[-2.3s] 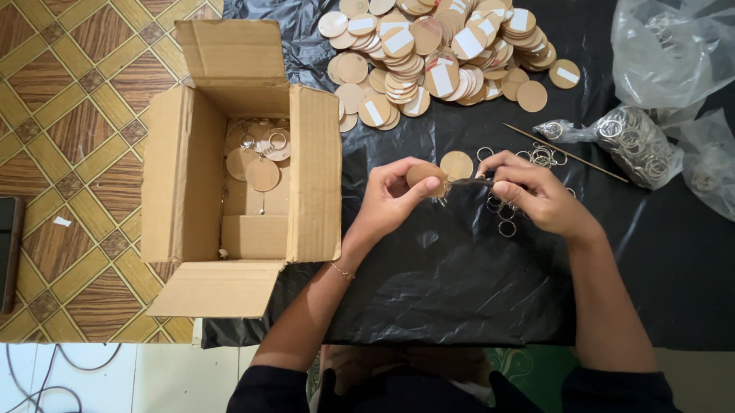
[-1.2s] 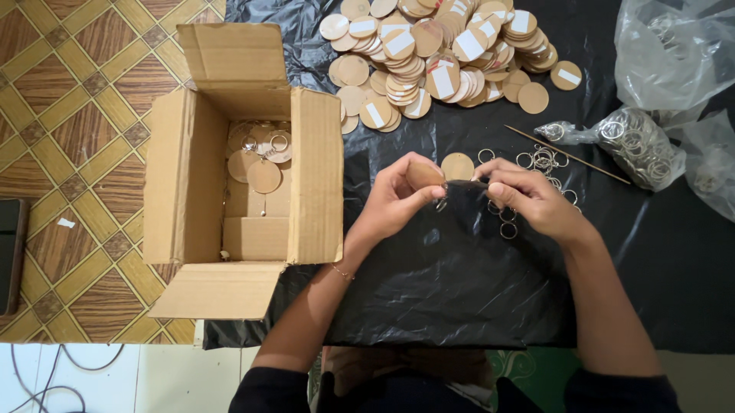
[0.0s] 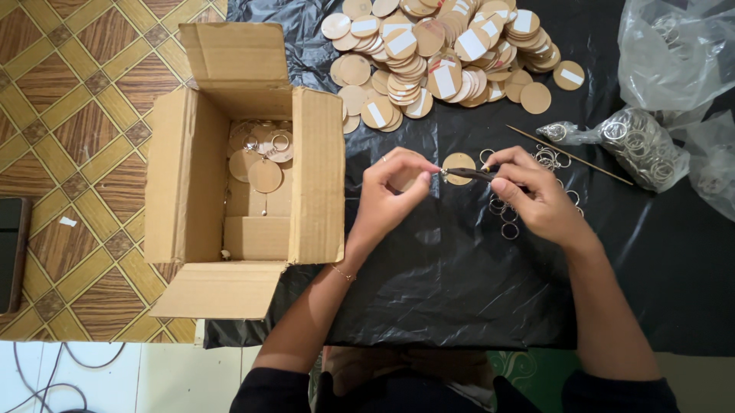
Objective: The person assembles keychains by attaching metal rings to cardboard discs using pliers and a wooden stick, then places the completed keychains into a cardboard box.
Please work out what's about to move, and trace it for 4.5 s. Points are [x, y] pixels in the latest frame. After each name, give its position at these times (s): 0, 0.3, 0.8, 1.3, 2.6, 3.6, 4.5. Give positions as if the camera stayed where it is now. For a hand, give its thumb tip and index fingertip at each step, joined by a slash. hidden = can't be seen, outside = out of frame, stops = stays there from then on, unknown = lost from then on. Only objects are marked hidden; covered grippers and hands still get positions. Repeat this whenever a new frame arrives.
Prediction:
cardboard disc with key ring and chain: [409, 178] [409, 180] [409, 179] [412, 163] [436, 167] [424, 171] [432, 167]
left hand: [429, 172]/[436, 167] [436, 176]/[435, 171] [431, 175]/[432, 172] [423, 166]/[418, 128] [420, 158]/[426, 155] [425, 169]/[423, 165] [432, 175]/[429, 173]
right hand: [495, 182]/[503, 201] [489, 183]/[496, 197] [489, 179]/[492, 196] [492, 178]/[498, 194] [486, 173]/[489, 188] [480, 176]/[486, 183] [483, 178]/[494, 181]

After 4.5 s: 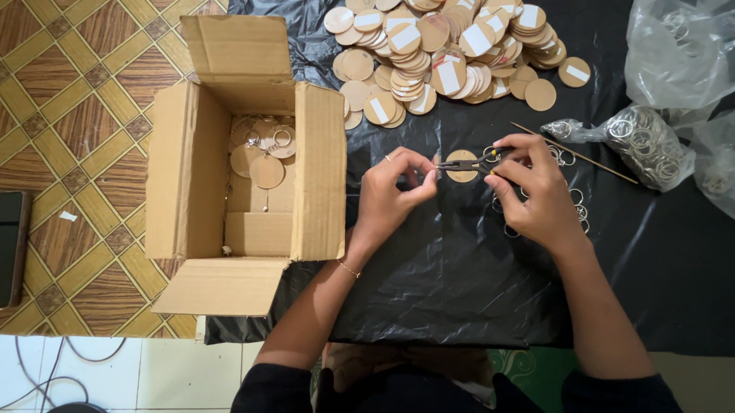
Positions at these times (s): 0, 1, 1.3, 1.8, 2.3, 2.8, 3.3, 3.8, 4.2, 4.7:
black needle-nose pliers: [478, 165] [480, 168] [477, 168] [478, 172] [476, 176] [482, 165] [492, 162] [525, 147] [531, 135] [529, 139]
cardboard disc with key ring and chain: [435, 164] [436, 167] [432, 163] [431, 168] [433, 172] [441, 168] [461, 177] [456, 185] [469, 216] [457, 257]
left hand: [435, 173]/[432, 170] [436, 173]/[433, 171] [432, 170]/[430, 168] [432, 171]/[430, 169] [432, 173]/[432, 174] [444, 180]/[443, 156] [443, 173]/[444, 156] [443, 184]/[441, 150] [464, 203]/[478, 190] [470, 236]/[474, 235]
right hand: [487, 175]/[497, 179] [488, 175]/[499, 177] [487, 174]/[496, 180] [488, 176]/[494, 187] [488, 179]/[495, 194] [494, 172]/[500, 193] [451, 196]/[497, 200] [483, 178]/[512, 188] [487, 174]/[532, 192] [494, 165]/[528, 190]

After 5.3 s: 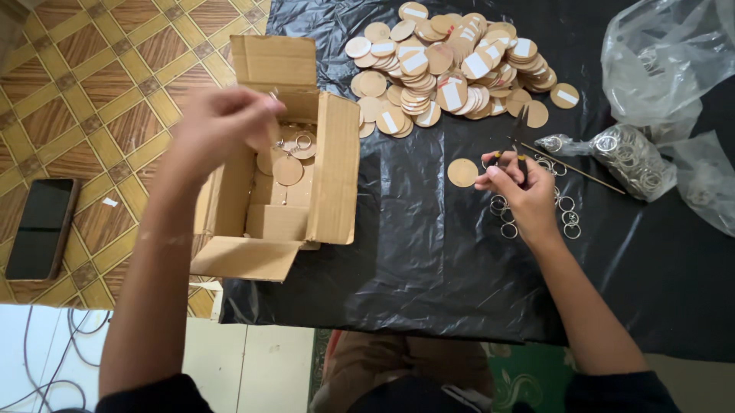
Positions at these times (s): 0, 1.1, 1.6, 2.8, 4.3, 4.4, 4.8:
black needle-nose pliers: [513, 143] [574, 129] [602, 118] [591, 119] [479, 171] [479, 171] [479, 178]
cardboard disc with key ring and chain: [263, 132] [289, 168] stops
metal key ring with short chain: hidden [514, 204] hidden [536, 191] [447, 186] stops
left hand: [277, 103]/[282, 110] [407, 176]/[417, 189] [524, 210]/[519, 209] [535, 190]/[532, 187] [446, 167]/[450, 167] [445, 166]/[449, 167] [442, 170]/[443, 169]
right hand: [491, 168]/[516, 187] [559, 143]/[545, 139] [590, 133]/[580, 127] [584, 133]/[572, 130] [454, 195]/[472, 196] [455, 193]/[477, 197] [457, 190]/[482, 201]

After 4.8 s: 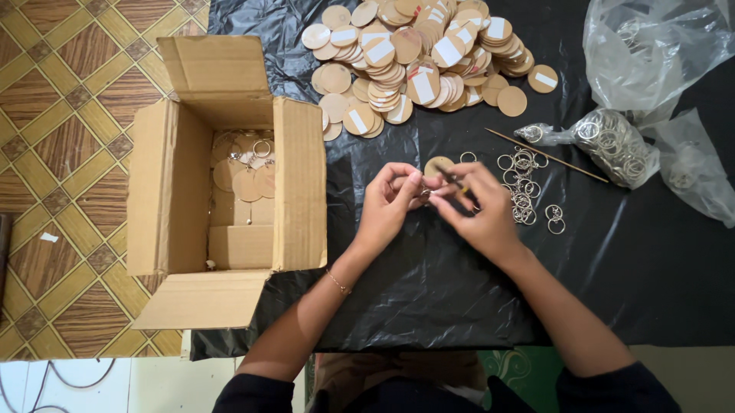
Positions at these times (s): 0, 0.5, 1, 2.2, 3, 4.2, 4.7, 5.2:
black needle-nose pliers: [456, 185] [481, 159] [454, 167] stops
metal key ring with short chain: [423, 194] [438, 184] [425, 189] [437, 193] [435, 187] [398, 184] stops
left hand: [417, 175]/[418, 172] [412, 172]/[415, 168] [418, 179]/[418, 178] [434, 210]/[435, 189] [428, 191]/[428, 188] [412, 183]/[409, 179] [412, 183]/[408, 179] [411, 177]/[412, 172]
right hand: [434, 198]/[461, 210] [444, 183]/[471, 201] [435, 196]/[469, 204] [442, 193]/[470, 206] [443, 189]/[472, 203] [462, 178]/[474, 180] [462, 179]/[473, 180] [465, 175]/[472, 189]

